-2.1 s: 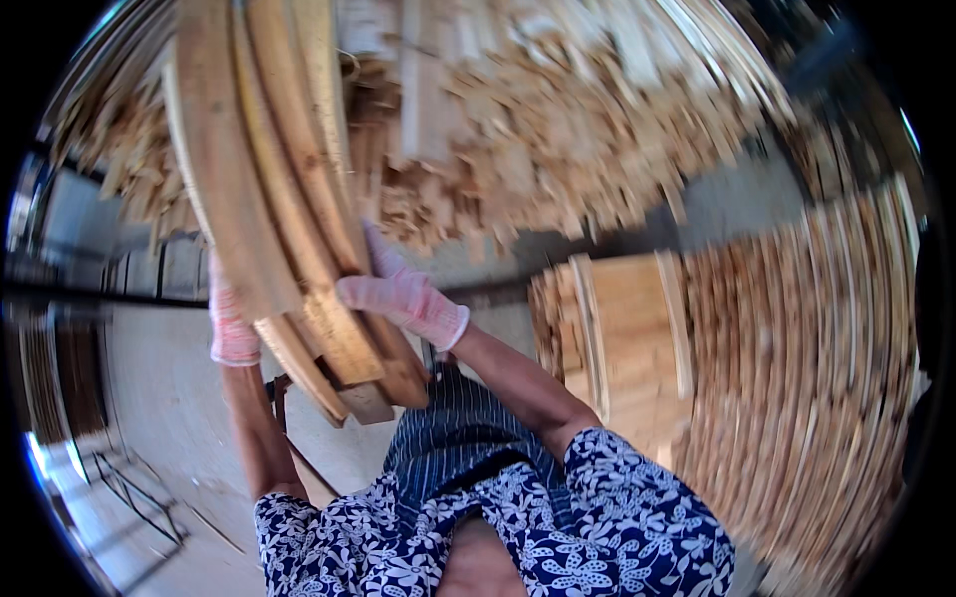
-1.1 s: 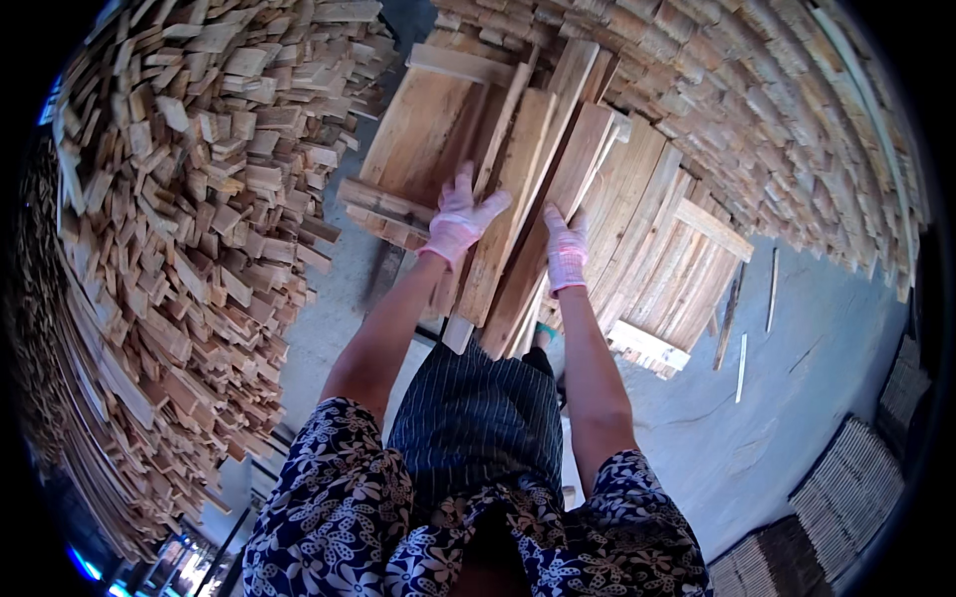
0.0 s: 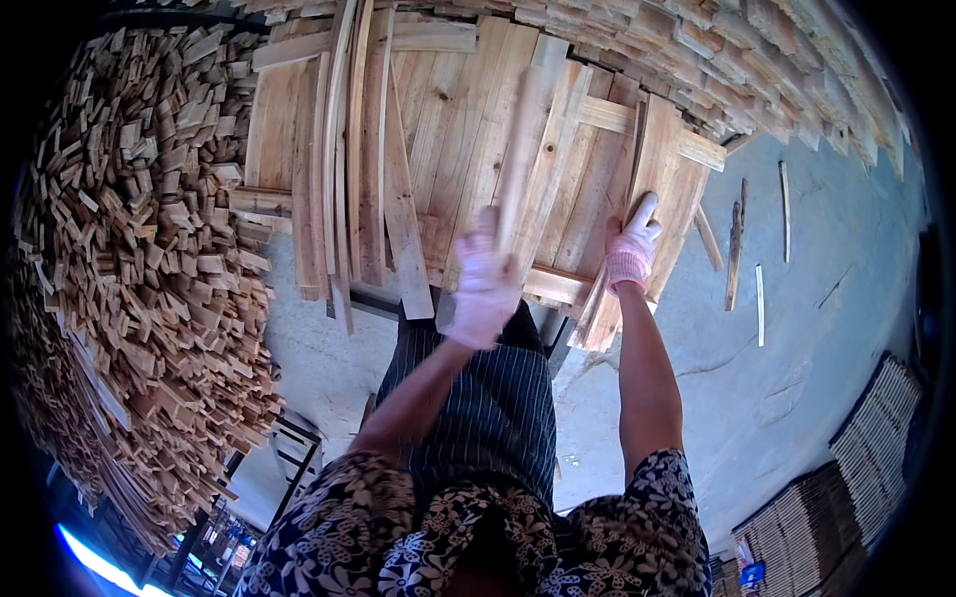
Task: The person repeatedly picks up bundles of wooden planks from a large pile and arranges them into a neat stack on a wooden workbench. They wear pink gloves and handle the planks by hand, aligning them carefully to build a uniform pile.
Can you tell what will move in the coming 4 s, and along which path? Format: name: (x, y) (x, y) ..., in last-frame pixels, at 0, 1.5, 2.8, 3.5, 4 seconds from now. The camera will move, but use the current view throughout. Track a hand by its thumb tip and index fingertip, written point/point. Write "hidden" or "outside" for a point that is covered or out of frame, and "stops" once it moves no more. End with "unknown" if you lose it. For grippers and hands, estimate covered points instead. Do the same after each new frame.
bundle of narrow wooden planks: (353, 157) (364, 183) (358, 155) stops
wide pinkish plank: (633, 224) (587, 199) stops
short yellowish plank: hidden hidden hidden (521, 188) (629, 211)
left hand: (503, 260)/(487, 209) (395, 238)/(348, 193) (500, 225)/(474, 207) (525, 236)/(518, 192) (632, 248)/(623, 207)
right hand: (616, 222)/(654, 199) (517, 235)/(573, 221) (502, 258)/(552, 224) (629, 240)/(668, 220) (648, 236)/(680, 216)

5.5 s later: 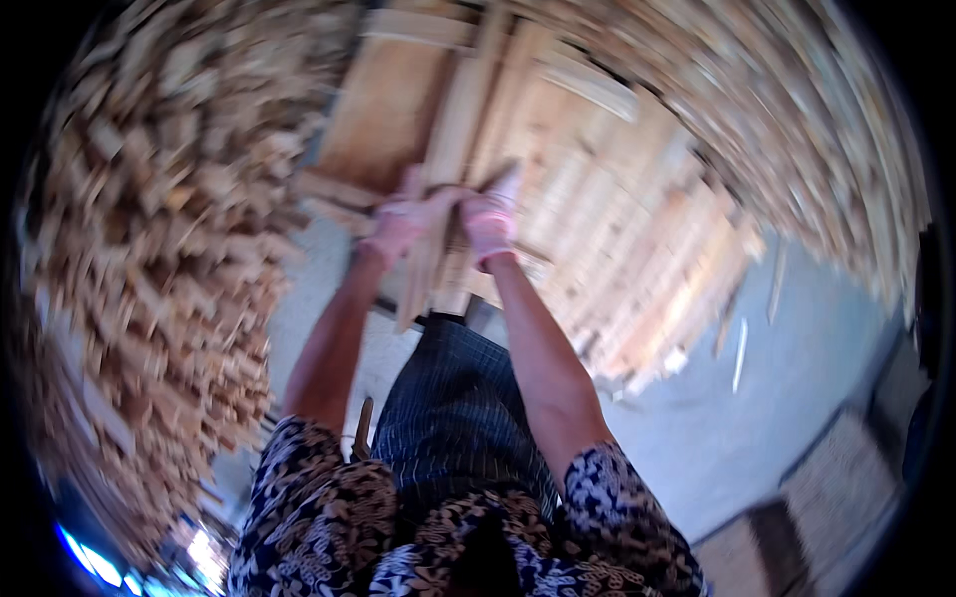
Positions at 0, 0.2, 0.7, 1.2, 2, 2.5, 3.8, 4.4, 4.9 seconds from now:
bundle of narrow wooden planks: (460, 149) (464, 182) hidden hidden hidden hidden hidden hidden hidden
pale flat plank: hidden (455, 195) (592, 266) (714, 293) stops
narrow plank with grey edge: hidden (529, 211) (711, 307) (718, 339) (695, 314) (698, 342) (696, 358) (703, 303) (703, 300)
pair of brown wooden slats: hidden hidden (500, 162) (500, 162) (500, 162) (477, 143) (624, 271) stops
left hand: (445, 207)/(443, 177) (456, 213)/(434, 162) (576, 296)/(573, 240) (700, 322)/(701, 279) (636, 315)/(637, 296) (477, 186)/(435, 142) (609, 317)/(579, 278) (624, 298)/(589, 268) (613, 301)/(581, 275)
right hand: (460, 185)/(516, 164) (498, 236)/(557, 212) (698, 311)/(723, 309) (704, 352)/(721, 347) (690, 304)/(696, 301) (698, 324)/(712, 314) (683, 377)/(677, 375) (676, 330)/(697, 318) (698, 319)/(710, 306)

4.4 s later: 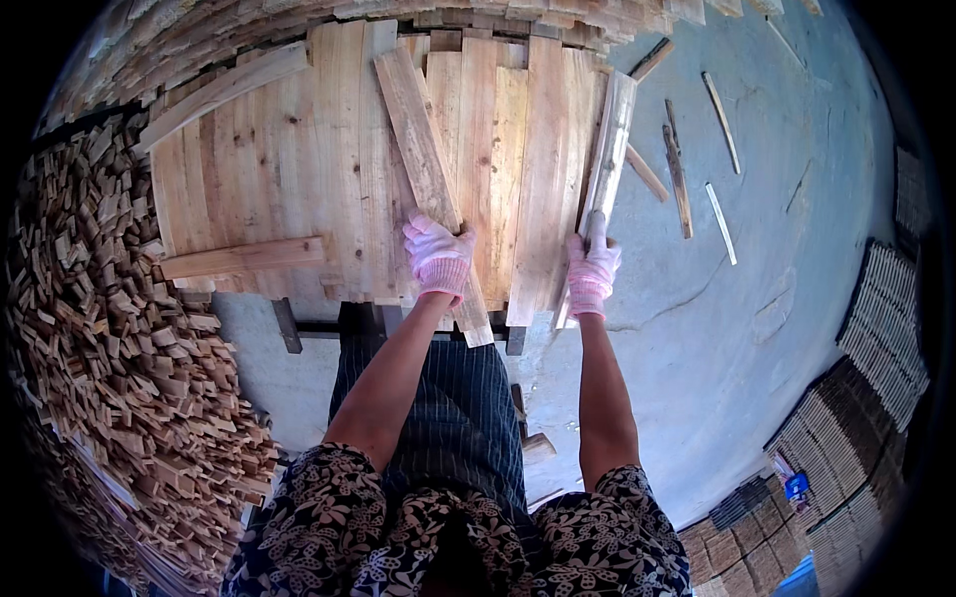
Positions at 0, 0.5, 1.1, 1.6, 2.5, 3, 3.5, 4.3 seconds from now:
narrow plank with grey edge: (600, 194) (598, 189) (599, 201) (602, 183) (566, 172) (610, 173) (599, 183) (591, 178)
pair of brown wooden slats: (433, 197) (430, 205) (429, 375) (460, 318) (422, 366) (433, 366) (468, 315) (390, 313)
left hand: (472, 229)/(413, 216) (462, 238)/(408, 227) (450, 382)/(453, 374) (469, 318)/(482, 309) (443, 375)/(448, 366) (448, 377)/(453, 366) (476, 319)/(487, 311) (401, 306)/(415, 291)
right hand: (577, 240)/(601, 215) (602, 215)/(614, 193) (586, 172)/(624, 159) (594, 165)/(620, 159) (535, 174)/(576, 144) (602, 178)/(616, 156) (597, 162)/(628, 139) (605, 161)/(624, 131)

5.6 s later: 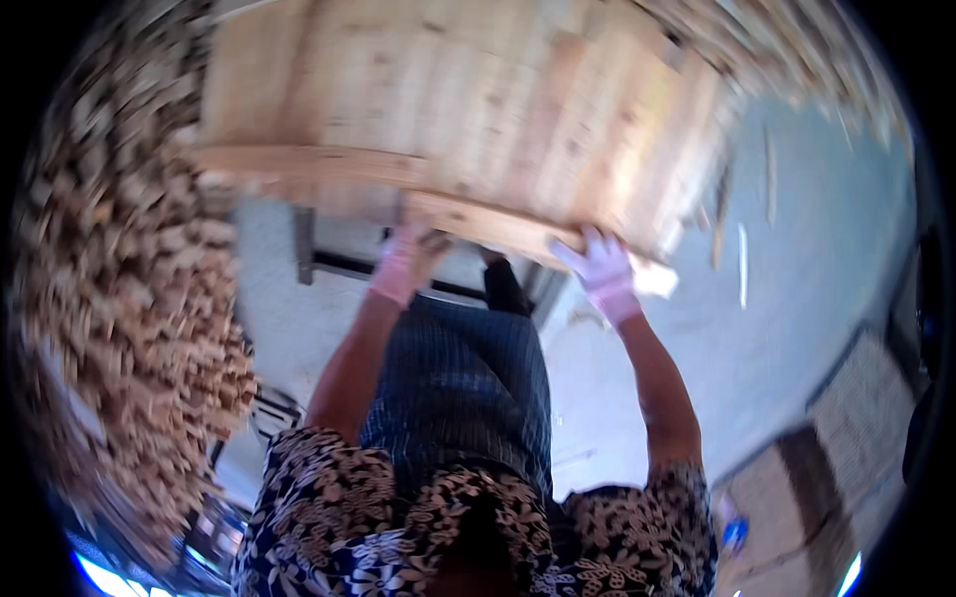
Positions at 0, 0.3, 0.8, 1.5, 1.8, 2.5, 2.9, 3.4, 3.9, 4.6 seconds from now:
pair of brown wooden slats: (538, 242) (541, 253) (479, 255) stops
light tan wooden slat: hidden hidden (114, 274) (140, 291) (262, 176) (287, 160) (308, 148) (326, 142) (321, 161) (321, 161)
golden wooden slat: hidden hidden hidden hidden hidden (109, 268) (170, 311) (76, 360) (57, 360) hidden
left hand: (433, 226)/(439, 221) (397, 273)/(391, 256) (129, 265)/(119, 282) (234, 316)/(213, 322) (248, 285)/(264, 272) (123, 248)/(102, 263) (213, 327)/(181, 327) (166, 423)/(126, 422) (99, 353)/(83, 360) (463, 372)/(430, 297)
right hand: (582, 261)/(558, 244) (602, 288)/(595, 260) (364, 259)/(359, 236) (187, 310)/(196, 308) (347, 262)/(349, 194) (376, 190)/(358, 150) (375, 176)/(362, 143) (397, 169)/(385, 133) (282, 265)/(283, 244) (345, 224)/(356, 144)

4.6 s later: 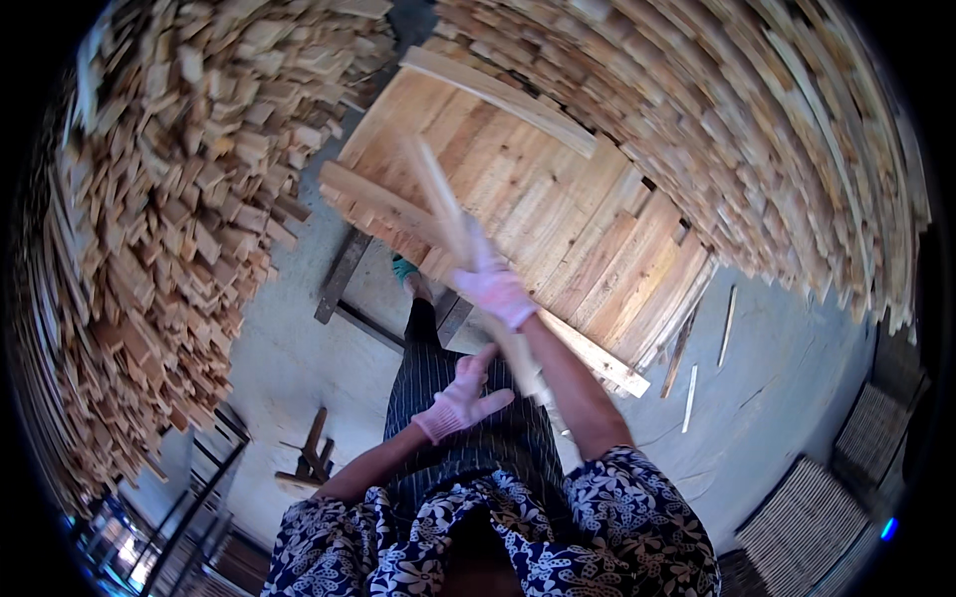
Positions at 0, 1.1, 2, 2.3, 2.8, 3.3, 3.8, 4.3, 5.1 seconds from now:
pale wooden slat: (475, 269) (653, 219) (638, 205) (690, 267) stops
long whitish wooden slat: (500, 97) (505, 103) (523, 119) stops
bundle of wide wooden planks: hidden hidden hidden hidden (63, 456) (58, 465) (55, 453) (56, 449) (72, 476)
left hand: (506, 402)/(485, 346) (497, 110)/(518, 101) (502, 231)/(509, 190) (371, 454)/(364, 455) (148, 484)/(150, 480) (67, 492)/(73, 490) unknown
right hand: (452, 276)/(471, 222) (657, 251)/(655, 218) (652, 247)/(658, 203) (534, 257)/(519, 235) (228, 391)/(203, 374) unknown

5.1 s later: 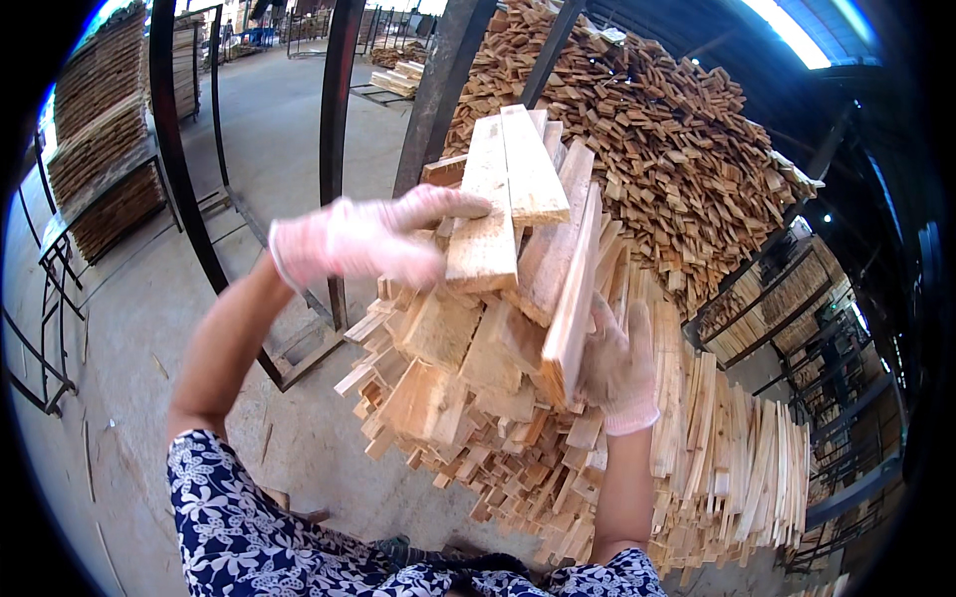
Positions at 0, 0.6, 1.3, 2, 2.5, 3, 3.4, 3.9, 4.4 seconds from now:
bundle of wide wooden planks: (505, 261) (518, 269) (494, 372) (537, 419) (622, 577) outside outside outside outside
left hand: (456, 258)/(473, 195) (505, 178)/(486, 160) (432, 279)/(469, 301) (474, 418)/(497, 409) (622, 539)/(624, 549) outside outside outside outside
right hand: (575, 313)/(547, 277) (593, 292)/(548, 286) (597, 411)/(554, 384) (610, 511)/(586, 482) outside outside outside outside outside

